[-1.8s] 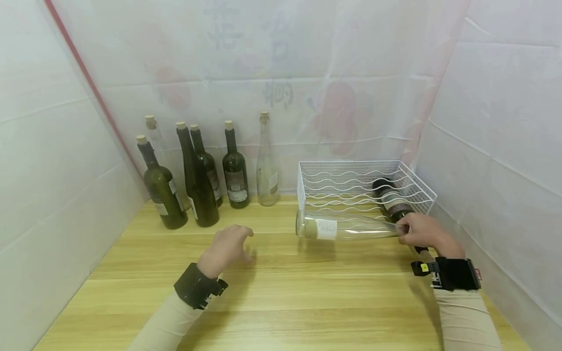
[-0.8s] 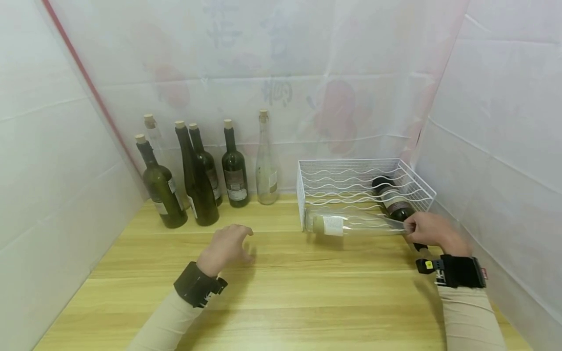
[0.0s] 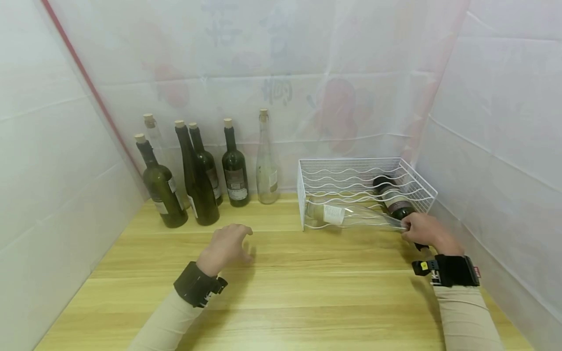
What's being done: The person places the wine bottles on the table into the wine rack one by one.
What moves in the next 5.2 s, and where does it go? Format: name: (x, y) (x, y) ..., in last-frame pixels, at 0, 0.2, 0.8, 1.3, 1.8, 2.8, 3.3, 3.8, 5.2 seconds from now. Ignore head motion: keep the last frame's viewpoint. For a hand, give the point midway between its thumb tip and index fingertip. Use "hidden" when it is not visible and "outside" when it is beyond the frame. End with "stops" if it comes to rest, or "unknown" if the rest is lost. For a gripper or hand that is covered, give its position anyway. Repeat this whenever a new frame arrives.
clear glass bottle with white label: (353, 216) (354, 213) (353, 212) (351, 211) (349, 209) (363, 202) (367, 202) (368, 205) (372, 209)
right hand: (416, 236) (415, 237) (408, 239) (404, 239) (400, 238) (407, 236) (409, 238) (411, 250) (396, 251)

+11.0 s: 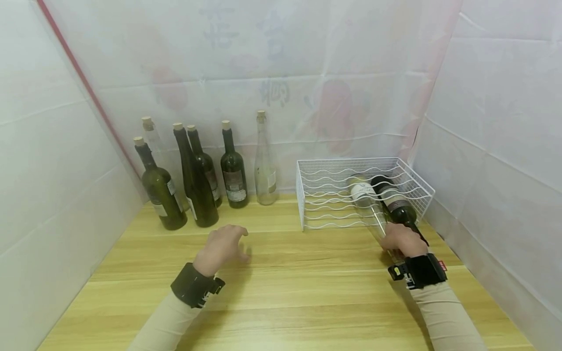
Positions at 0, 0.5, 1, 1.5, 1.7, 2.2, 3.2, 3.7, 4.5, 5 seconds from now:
left hand: (249, 250) (247, 247) (239, 240) (225, 232) (221, 230) (206, 228) (206, 220) (204, 209) (201, 208) (208, 213)

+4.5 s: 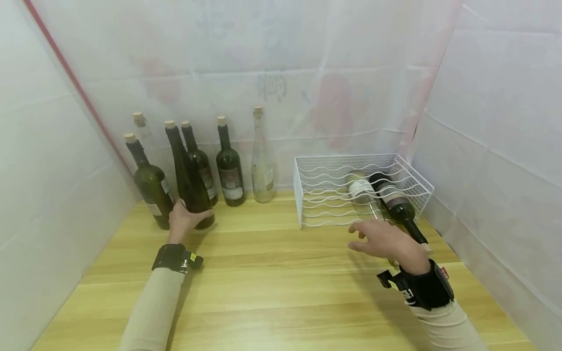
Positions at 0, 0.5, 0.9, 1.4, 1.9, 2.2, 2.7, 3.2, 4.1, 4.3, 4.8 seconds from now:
tall tapered dark green bottle: (189, 182) (196, 184) (214, 190) (243, 208) (263, 225) (273, 235) (279, 243) (284, 249) (285, 255) stops
left hand: (197, 207) (204, 213) (208, 216) (224, 232) (236, 243) (241, 249) (248, 256) (253, 261) (256, 268) stops
right hand: (354, 244) (355, 246) (355, 246) (355, 245) (356, 242) (354, 242) (353, 242) (340, 251) (335, 258) (338, 255) (344, 253)

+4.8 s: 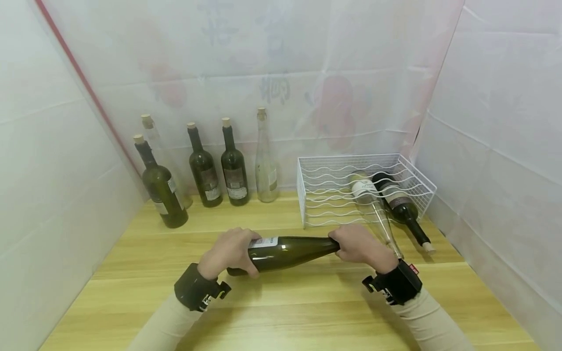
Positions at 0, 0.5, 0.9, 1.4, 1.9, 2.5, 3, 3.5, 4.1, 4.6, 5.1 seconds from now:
tall tapered dark green bottle: (290, 252) (298, 249) (305, 245) (322, 242) (345, 232) (357, 227) (359, 225) (358, 220) (353, 214) stops
left hand: (263, 265) (268, 260) (261, 259) (253, 263) stops
right hand: (345, 251) (355, 246) (365, 243) (378, 240) (401, 236) (411, 236) (415, 238) (410, 236) stops

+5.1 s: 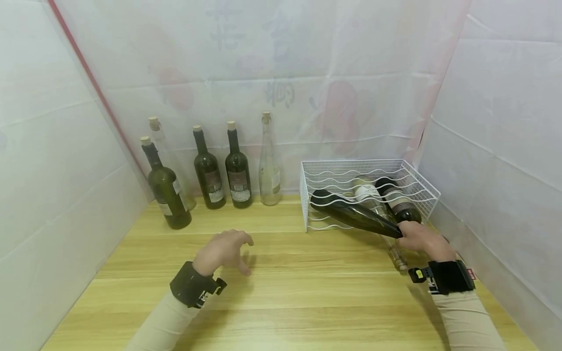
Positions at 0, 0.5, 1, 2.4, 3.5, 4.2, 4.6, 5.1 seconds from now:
right hand: (410, 243) (407, 245) (402, 245) (390, 248) (366, 242) (363, 251) (366, 252) (369, 257)

